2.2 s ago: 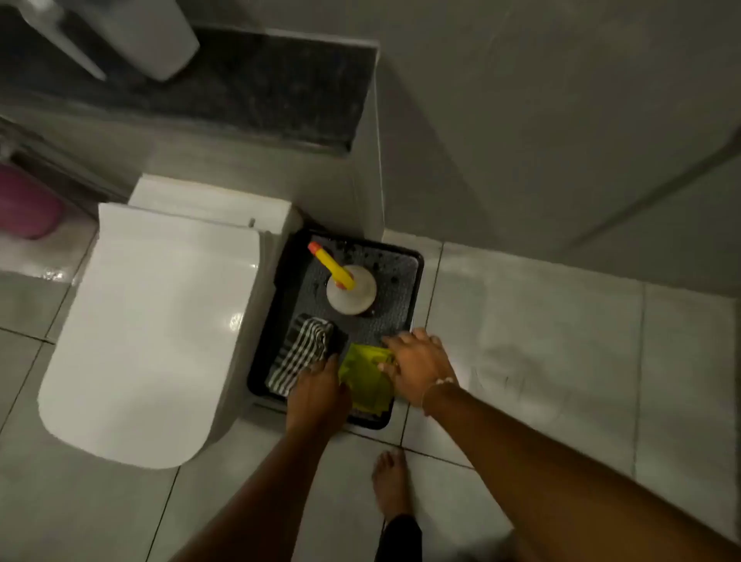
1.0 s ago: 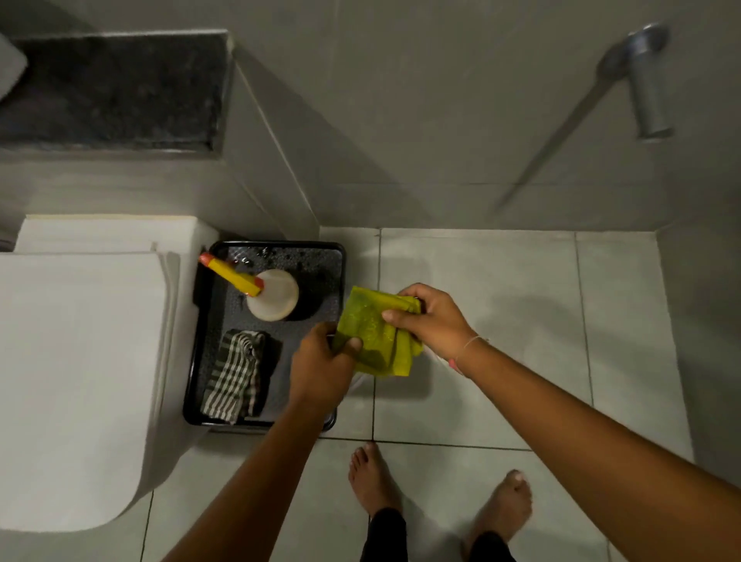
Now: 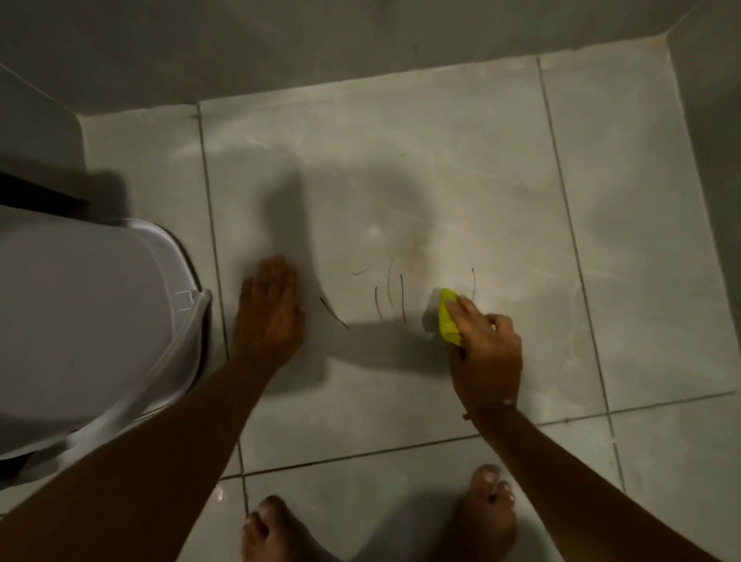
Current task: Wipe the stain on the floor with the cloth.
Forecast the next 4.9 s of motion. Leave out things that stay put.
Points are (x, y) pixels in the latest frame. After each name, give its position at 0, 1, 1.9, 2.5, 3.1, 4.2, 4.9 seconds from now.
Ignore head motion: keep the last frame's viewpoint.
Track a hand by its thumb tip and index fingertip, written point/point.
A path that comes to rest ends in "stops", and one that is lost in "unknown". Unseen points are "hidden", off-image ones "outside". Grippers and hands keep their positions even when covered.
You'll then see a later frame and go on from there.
folded yellow cloth: (452, 317) (485, 302) (483, 259) (494, 273) (478, 210) (477, 251) (433, 278)
left hand: (298, 313)/(289, 275) (298, 294)/(285, 256) stops
right hand: (458, 328)/(454, 295) (465, 330)/(462, 281) (463, 288)/(465, 242) (493, 312)/(474, 270) (457, 235)/(460, 193) (487, 270)/(458, 244) (441, 306)/(406, 281)

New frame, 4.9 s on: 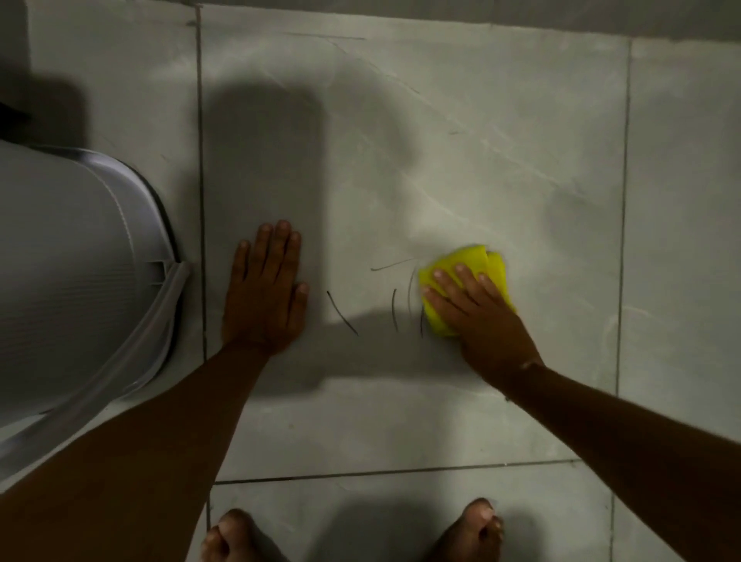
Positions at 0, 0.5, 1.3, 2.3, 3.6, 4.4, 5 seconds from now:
folded yellow cloth: (463, 289) (494, 230) (455, 221) (403, 299) (447, 293) (489, 284) (501, 258)
right hand: (467, 323)/(430, 287) (494, 259)/(464, 215) (445, 261)/(424, 206) (413, 335)/(366, 309) (428, 329)/(411, 283) (473, 316)/(457, 272) (476, 283)/(480, 233)

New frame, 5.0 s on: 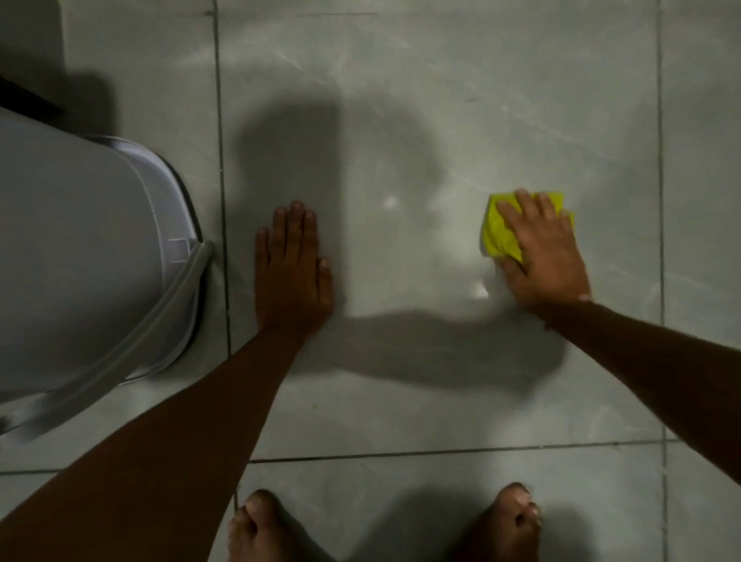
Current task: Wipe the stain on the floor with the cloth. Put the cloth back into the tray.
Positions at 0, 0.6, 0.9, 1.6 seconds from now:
folded yellow cloth: (526, 225) (459, 203) (437, 323) hidden
left hand: (320, 259)/(305, 213) (322, 261)/(306, 215) (320, 303)/(317, 247) unknown
right hand: (500, 253)/(502, 200) (431, 239)/(439, 181) (440, 356)/(405, 313) unknown

